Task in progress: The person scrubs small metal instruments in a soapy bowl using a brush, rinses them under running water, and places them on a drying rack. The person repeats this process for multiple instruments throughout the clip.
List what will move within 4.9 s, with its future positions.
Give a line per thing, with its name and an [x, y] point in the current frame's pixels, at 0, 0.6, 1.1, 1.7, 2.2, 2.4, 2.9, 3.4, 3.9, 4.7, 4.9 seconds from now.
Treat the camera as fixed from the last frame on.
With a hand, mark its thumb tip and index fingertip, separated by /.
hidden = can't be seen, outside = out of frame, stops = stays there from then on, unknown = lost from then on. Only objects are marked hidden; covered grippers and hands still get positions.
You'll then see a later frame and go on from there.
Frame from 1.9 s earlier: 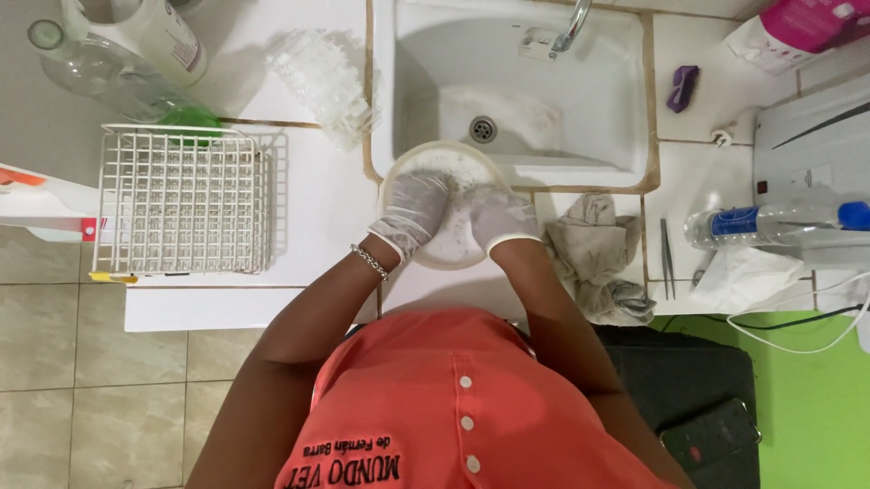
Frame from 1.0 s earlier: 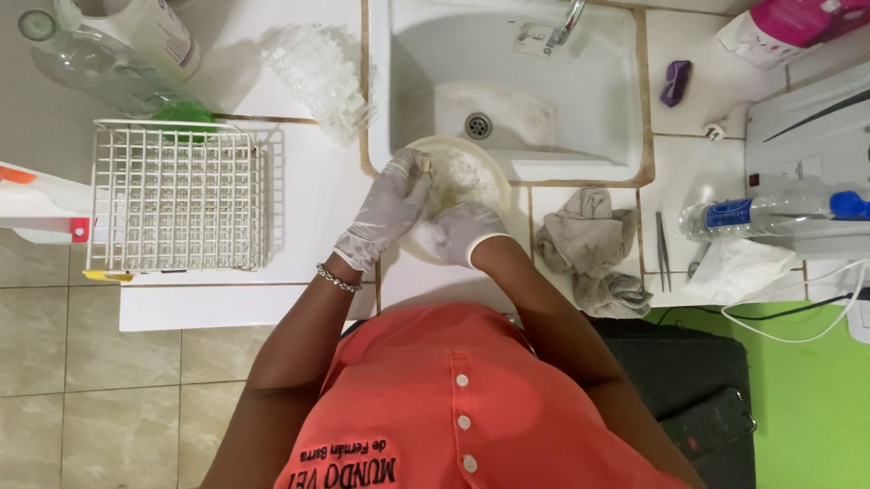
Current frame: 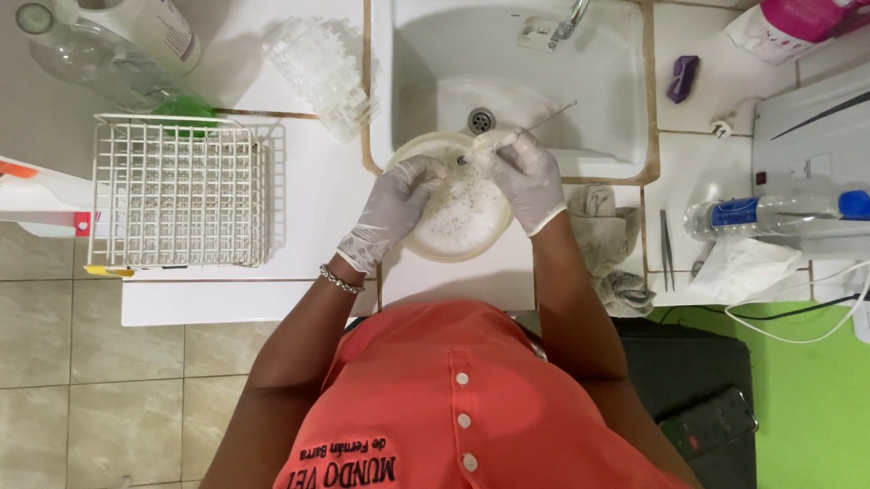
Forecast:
thin wire tube brush with dark tip: [514, 137] [487, 149] [479, 154] [477, 155] [483, 150] [463, 168] [466, 161] [498, 146] hidden hidden hidden
small white scrubbing cloth: [485, 147] [464, 164] [499, 140] [501, 134] [517, 125] [471, 156] [480, 144] [538, 130] [505, 146] [458, 170] [476, 164]
small clear test tube: [438, 174] [435, 186] [452, 176] [447, 180] [438, 187] [440, 183] [443, 181] [424, 177] [419, 158] [446, 186] [451, 169]
left hand: [446, 181]/[452, 175] [439, 187]/[452, 177] [441, 187]/[451, 181] [442, 186]/[450, 180] [440, 188]/[448, 180] [446, 188]/[454, 180] [440, 189]/[450, 180] [420, 182]/[430, 174] [424, 178]/[427, 155] [447, 193]/[452, 183] [451, 190]/[456, 177]
right hand: [477, 152]/[480, 145] [452, 169]/[462, 165] [492, 133]/[485, 136] [503, 117]/[496, 128] [516, 115]/[511, 120] [475, 142]/[472, 150] [485, 134]/[479, 142] [547, 117]/[539, 125] [444, 191]/[445, 181] [467, 155]/[468, 151] [486, 134]/[480, 152]

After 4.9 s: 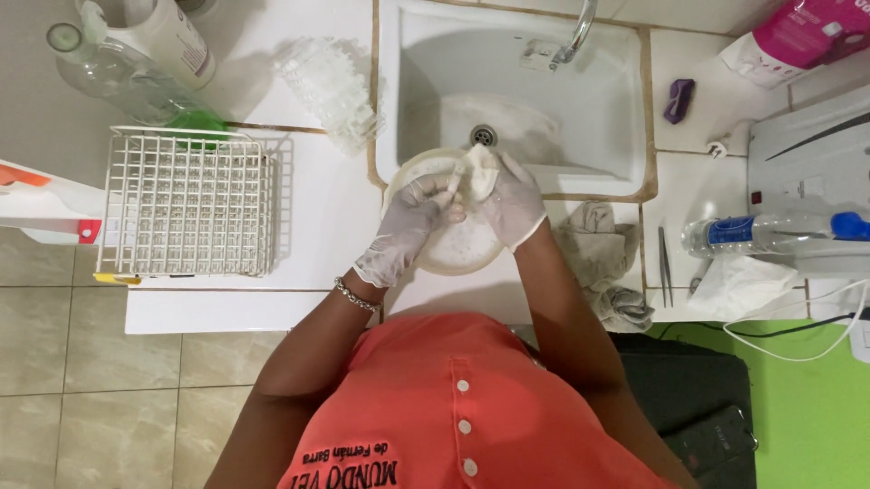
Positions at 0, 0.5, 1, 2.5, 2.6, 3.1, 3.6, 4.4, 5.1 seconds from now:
small white scrubbing cloth: [481, 173] [478, 191] [464, 192] [459, 185] [455, 189] [474, 182] [480, 184] [474, 189] hidden
small clear test tube: [457, 178] [467, 188] [477, 163] [454, 199] [450, 202] [465, 197] [466, 194] hidden hidden
left hand: [456, 198]/[462, 185] [458, 202]/[465, 200] [458, 201]/[464, 196] [454, 198]/[458, 201] [452, 200]/[456, 201] [460, 211]/[465, 196] [460, 203]/[463, 192] [358, 134]/[351, 137] [366, 124]/[371, 81]
right hand: [492, 145]/[486, 162] [470, 165]/[471, 165] [467, 173]/[460, 176] [447, 195]/[451, 177] [458, 196]/[454, 188] [465, 190]/[472, 175] [470, 190]/[475, 172] [466, 192]/[462, 182] [383, 90]/[404, 73]

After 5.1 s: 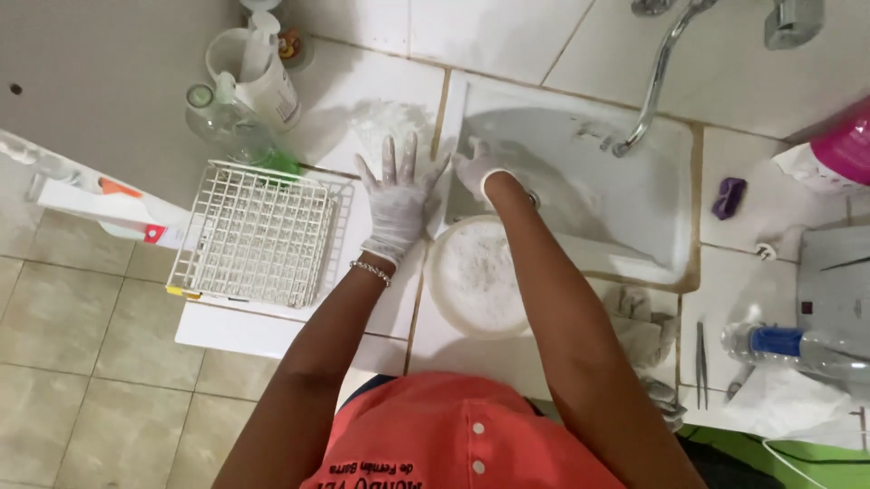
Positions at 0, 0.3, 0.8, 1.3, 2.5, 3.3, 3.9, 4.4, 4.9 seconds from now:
thin wire tube brush with dark tip: hidden hidden hidden hidden hidden [565, 248] [598, 247] [619, 269] [617, 273]
small white scrubbing cloth: hidden hidden hidden hidden hidden [590, 246] [618, 252] [668, 267] [659, 268]
left hand: [435, 178]/[450, 145] [439, 201]/[432, 146] [435, 210]/[422, 145] [478, 236]/[486, 211] [496, 267]/[489, 259] [495, 270]/[487, 281] [506, 285]/[499, 272] [534, 273]/[527, 261] [541, 257]/[548, 246]
right hand: [455, 149]/[475, 135] [445, 164]/[454, 173] [497, 172]/[489, 163] [512, 280]/[518, 274] [508, 295]/[523, 282] [582, 245]/[584, 242] [619, 251]/[620, 252] [667, 265]/[657, 269] [665, 269]/[657, 271]

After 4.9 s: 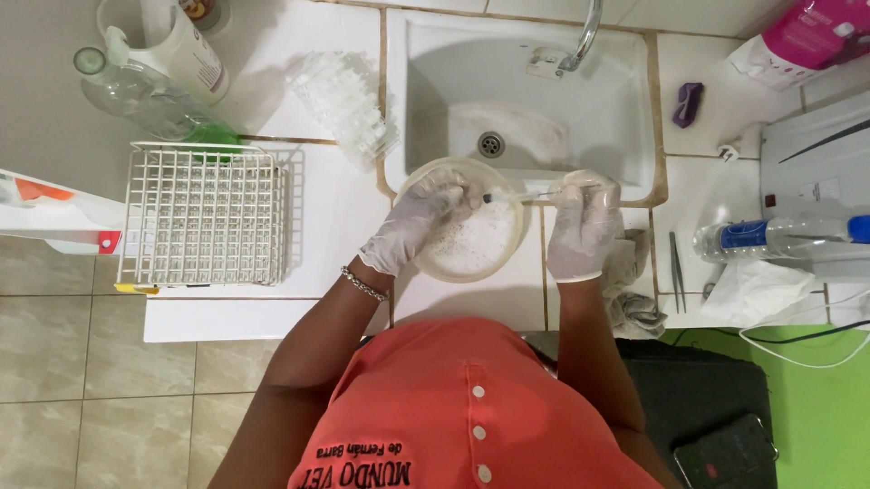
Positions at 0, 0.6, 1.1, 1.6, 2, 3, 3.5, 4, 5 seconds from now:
thin wire tube brush with dark tip: [533, 196] [538, 196] [495, 191] [507, 189] [506, 195] [523, 175] hidden hidden hidden
small white scrubbing cloth: [571, 182] [583, 193] [528, 199] [537, 190] [541, 187] [567, 158] hidden hidden [480, 184]
small clear test tube: [459, 196] [460, 184] [466, 190] [473, 192] [478, 201] [445, 185] [435, 169] [439, 171] [471, 195]
left hand: [468, 196]/[474, 184] [466, 187]/[467, 175] [473, 193]/[471, 182] [471, 192]/[468, 180] [488, 205]/[477, 193] [446, 186]/[451, 189] [432, 194]/[442, 169] [441, 193]/[443, 163] [480, 214]/[486, 195]
right hand: [576, 182]/[570, 186] [583, 196]/[580, 190] [533, 192]/[531, 187] [545, 187]/[541, 180] [543, 184]/[540, 175] [559, 166]/[560, 153] [452, 223]/[468, 218] [474, 209]/[481, 206] [475, 179]/[481, 169]

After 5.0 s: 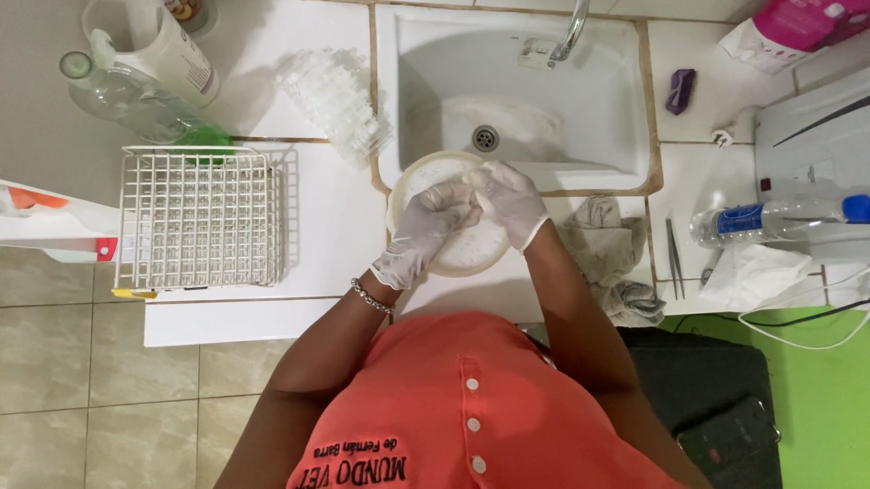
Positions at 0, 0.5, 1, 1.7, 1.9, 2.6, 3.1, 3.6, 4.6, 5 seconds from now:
small white scrubbing cloth: [474, 181] [464, 192] [459, 206] [451, 227] [453, 223] hidden hidden [471, 173] hidden hidden
small clear test tube: [465, 192] [486, 167] hidden hidden hidden hidden hidden hidden hidden hidden
left hand: [475, 210]/[480, 191] [461, 205]/[462, 201] [445, 205]/[448, 190] [356, 137]/[353, 127] [355, 138]/[351, 127] [435, 210]/[436, 207] [443, 216]/[438, 221] [421, 191]/[422, 183] [462, 203]/[461, 162] [450, 186]/[448, 173]
right hand: [469, 176]/[474, 165] [463, 176]/[463, 174] [445, 221]/[462, 198] [444, 231]/[451, 218] [445, 230]/[451, 216] [473, 215]/[493, 213] [475, 208]/[480, 213] [466, 177]/[469, 170] [472, 200]/[485, 181] [456, 224]/[472, 203]

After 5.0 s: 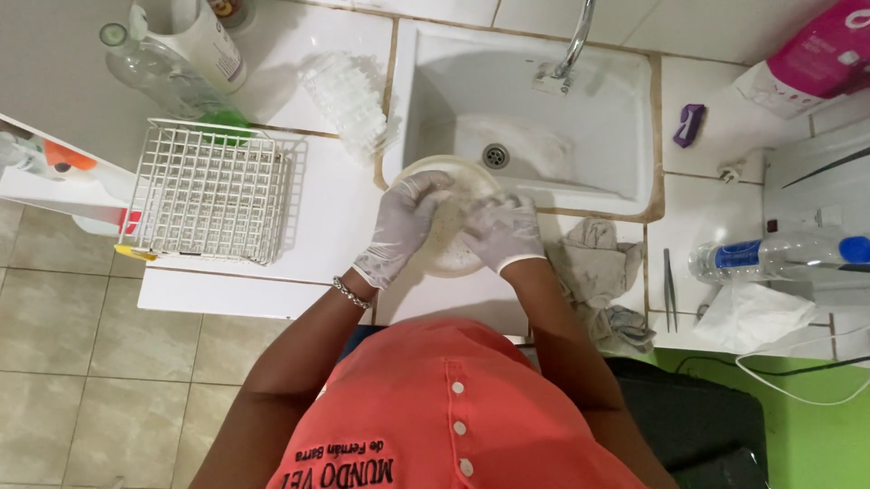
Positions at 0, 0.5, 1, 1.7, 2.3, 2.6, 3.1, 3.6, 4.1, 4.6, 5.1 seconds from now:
thin wire tube brush with dark tip: hidden hidden [475, 195] [460, 190] [460, 188] [451, 188] [463, 188] [470, 202] hidden hidden hidden
small white scrubbing cloth: hidden hidden hidden hidden hidden hidden hidden hidden hidden [430, 182] [482, 173]
small clear test tube: hidden [413, 175] [411, 175] [406, 177] [428, 183] [429, 184] [412, 178] [410, 176] [429, 166] [437, 176] [444, 185]
left hand: [455, 193]/[454, 180] [409, 173]/[415, 164] [399, 167]/[404, 158] [410, 175]/[412, 166] [422, 177]/[418, 167] [428, 180]/[422, 171] [415, 176]/[413, 164] [399, 167]/[398, 156] [414, 177]/[409, 162] [427, 196]/[428, 192] [419, 198]/[422, 195]
right hand: [458, 233]/[476, 215] [478, 222]/[490, 218] [516, 200]/[523, 202] [490, 200]/[498, 204] [482, 197]/[490, 197] [476, 196]/[481, 194] [491, 195]/[497, 198] [494, 212]/[497, 209] [460, 211]/[466, 209] [426, 200]/[432, 184] [479, 179]/[487, 169]

